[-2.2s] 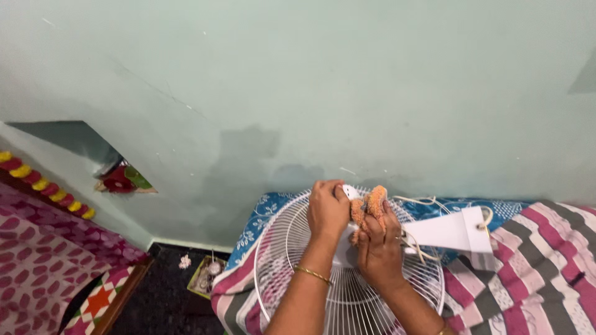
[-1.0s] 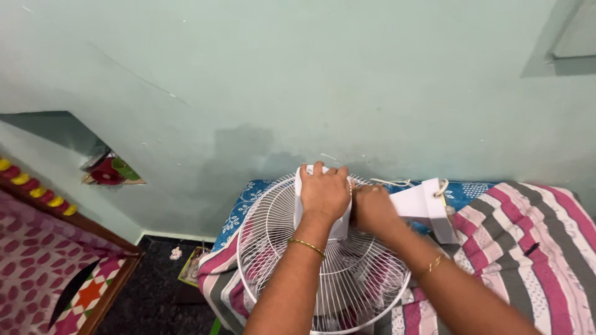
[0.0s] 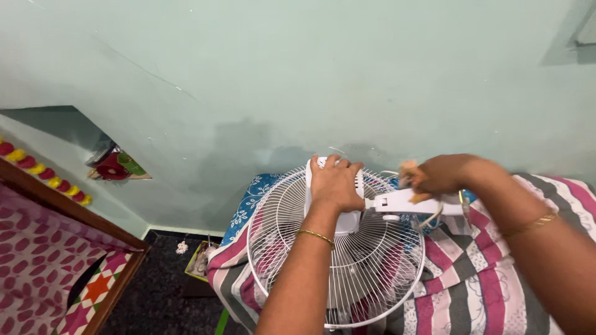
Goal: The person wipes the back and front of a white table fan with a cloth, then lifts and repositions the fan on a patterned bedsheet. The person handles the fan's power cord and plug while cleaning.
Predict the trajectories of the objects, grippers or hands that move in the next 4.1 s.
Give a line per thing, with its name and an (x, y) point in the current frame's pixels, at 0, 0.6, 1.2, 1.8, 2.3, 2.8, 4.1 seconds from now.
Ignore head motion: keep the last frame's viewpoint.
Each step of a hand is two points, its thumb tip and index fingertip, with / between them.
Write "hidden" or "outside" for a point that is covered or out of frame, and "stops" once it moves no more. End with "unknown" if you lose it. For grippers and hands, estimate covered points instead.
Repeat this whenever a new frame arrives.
white fan: (339, 221) (342, 224) (333, 222) (310, 213) (296, 216) (335, 228) (325, 218)
orange cleaning cloth: (413, 179) (400, 155) (507, 121) outside (494, 222) (501, 228) (501, 228)
white power cord with plug: (434, 214) (457, 181) (435, 166) (500, 162) (406, 159) (465, 212) (436, 192)
left hand: (359, 207)/(360, 165) (356, 208)/(359, 164) (354, 207)/(354, 164) (404, 191)/(384, 171) (370, 184)/(367, 166) (367, 194)/(365, 185) (384, 194)/(379, 196)
right hand: (414, 198)/(414, 185) (406, 177)/(411, 157) (503, 142)/(505, 121) (594, 155)/outside (491, 217)/(496, 215) (461, 188)/(458, 172) (426, 209)/(427, 205)

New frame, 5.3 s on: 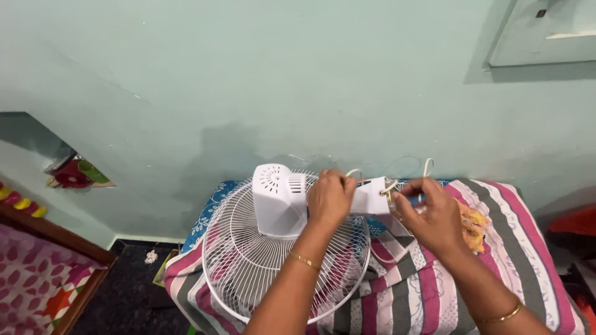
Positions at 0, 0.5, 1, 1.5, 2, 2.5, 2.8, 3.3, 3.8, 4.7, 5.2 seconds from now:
white fan: (291, 224) (289, 213) (289, 213) (291, 208) (326, 191) (305, 211) (307, 219) (307, 219) (307, 219) (254, 231) (257, 225)
orange cleaning cloth: (471, 227) (471, 227) (471, 227) (471, 227) (471, 227) (432, 207) (451, 205) outside (501, 142) (382, 177) (498, 167)
white power cord with plug: (410, 186) (428, 189) (423, 202) (428, 171) (440, 178) (437, 201) (445, 200) (403, 179) (427, 216) (357, 175) (425, 169)
left hand: (351, 178)/(343, 182) (411, 234)/(412, 223) (400, 240)/(390, 223) (401, 238)/(390, 226) (386, 181)/(385, 157) (371, 205)/(367, 190) (399, 191)/(396, 185) (394, 115)/(385, 120) (410, 154)/(408, 127) (343, 192)/(344, 188) (389, 191)/(378, 185)
right hand: (394, 195)/(405, 190) (420, 153)/(417, 153) (420, 210)/(414, 201) (447, 183)/(456, 161) (464, 163)/(464, 151) (428, 240)/(437, 213) (455, 214)/(458, 184) outside (445, 158)/(450, 147) (339, 184)/(348, 177) (494, 120)/(498, 131)

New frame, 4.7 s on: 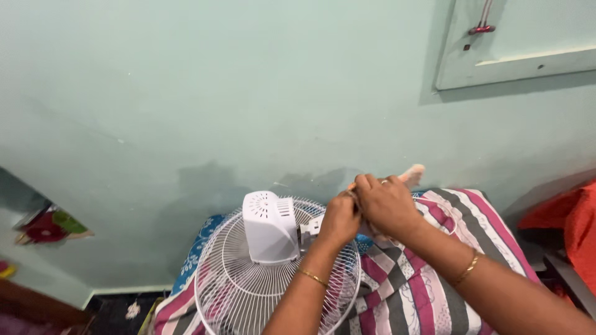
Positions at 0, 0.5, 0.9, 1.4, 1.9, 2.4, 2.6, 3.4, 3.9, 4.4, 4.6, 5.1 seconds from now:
white fan: (282, 250) (288, 242) (299, 241) stops
orange cleaning cloth: (405, 179) (503, 158) (566, 161) outside outside (591, 135) (591, 148) (552, 178) (553, 176) (505, 176) (523, 214) (514, 215)
white power cord with plug: (372, 184) (442, 169) (476, 147) (475, 198) (522, 125) (496, 110) (502, 127) (506, 149) (502, 151) (518, 132) (502, 128) (477, 124)
left hand: (359, 203)/(359, 200) (408, 193)/(395, 190) (450, 146)/(442, 164) outside (481, 126)/(461, 126) (452, 108)/(449, 135) (474, 134)/(455, 138) (503, 137)/(505, 161) (498, 151)/(485, 166) (494, 126)/(493, 140) (480, 130)/(480, 142) (437, 171)/(433, 187)
right hand: (357, 194)/(364, 187) (489, 121)/(493, 130) (532, 107)/(527, 111) outside (581, 87)/(571, 103) (553, 81)/(545, 102) (551, 103)/(539, 115) (508, 120)/(503, 126) (508, 128)/(502, 138) (538, 128)/(528, 145) (508, 162)/(510, 157) (528, 106)/(521, 103)

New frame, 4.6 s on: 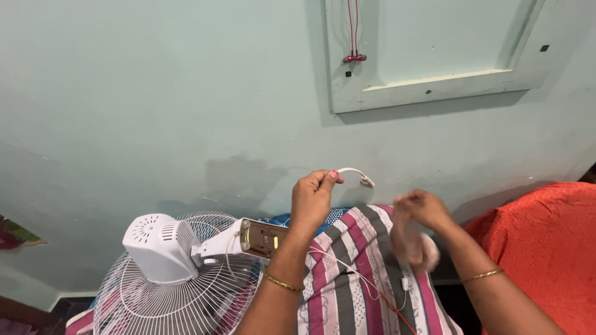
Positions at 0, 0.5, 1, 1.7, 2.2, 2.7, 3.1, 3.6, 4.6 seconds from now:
orange cleaning cloth: (413, 244) (401, 241) stops
white power cord with plug: (354, 172) (351, 164) (310, 196) (322, 207) (314, 208) (309, 254) (304, 245) (291, 272) (280, 258)
left hand: (333, 174)/(339, 183) (308, 207)/(309, 220) (305, 202)/(307, 203) (272, 270)/(270, 258) (281, 235)/(286, 234) (258, 224)/(266, 216) (269, 225)/(276, 218) (279, 227)/(282, 220) (274, 230)/(276, 222)
right hand: (399, 195)/(405, 190) (399, 148)/(394, 144) (313, 229)/(312, 184) (309, 154)/(312, 174) (307, 184)/(297, 166) (323, 194)/(329, 181) (291, 256)/(300, 254) (276, 228)/(286, 232) (287, 203)/(280, 196)

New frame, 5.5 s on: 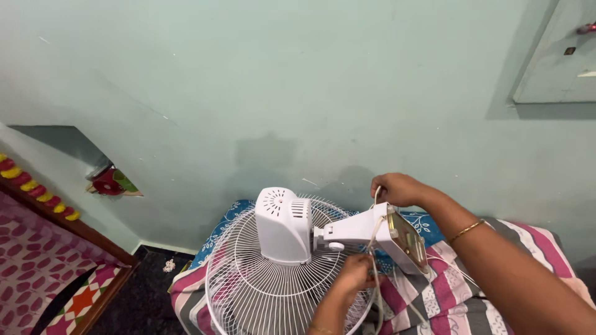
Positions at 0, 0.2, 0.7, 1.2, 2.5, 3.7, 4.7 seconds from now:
white power cord with plug: (374, 247) (370, 187) (402, 161) (423, 210) (435, 189) (419, 224) (360, 244)
left hand: (370, 260)/(379, 260) (348, 224)/(345, 232) (377, 206)/(377, 205) (410, 177)/(415, 165) (363, 178)/(366, 177) (388, 267)/(385, 266) (344, 193)/(343, 194)
right hand: (377, 205)/(375, 199) (364, 175)/(377, 170) (438, 109)/(435, 109) (398, 202)/(385, 185) (389, 205)/(397, 181) (402, 241)/(406, 255) (362, 244)/(362, 230)

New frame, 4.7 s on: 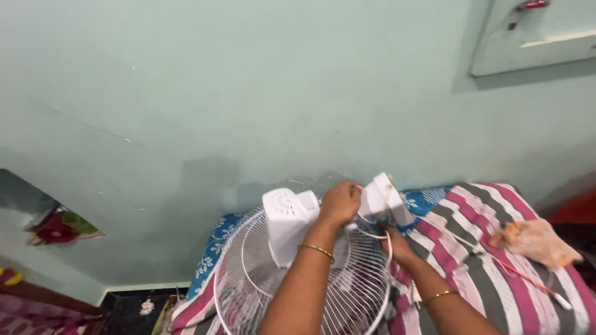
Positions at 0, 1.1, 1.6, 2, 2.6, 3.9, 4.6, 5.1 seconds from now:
white fan: (302, 253) (302, 253) (302, 253) (331, 253) (334, 234) (330, 257) (315, 272) (315, 272)
white power cord with plug: (380, 235) (400, 201) (434, 192) (463, 186) (479, 159) (453, 188) (409, 220) (396, 212)
left hand: (359, 187)/(357, 188) (387, 148)/(393, 157) (437, 210)/(460, 196) (426, 225)/(410, 197) (401, 189)/(400, 171) (419, 190)/(395, 169) (387, 222)/(386, 215) (371, 185)/(359, 198)
right hand: (378, 235)/(374, 221) (396, 226)/(392, 214) (458, 172)/(421, 189) (473, 171)/(448, 169) (557, 209)/(505, 196) (499, 216)/(471, 216) (395, 232)/(398, 229) (367, 216)/(365, 211)

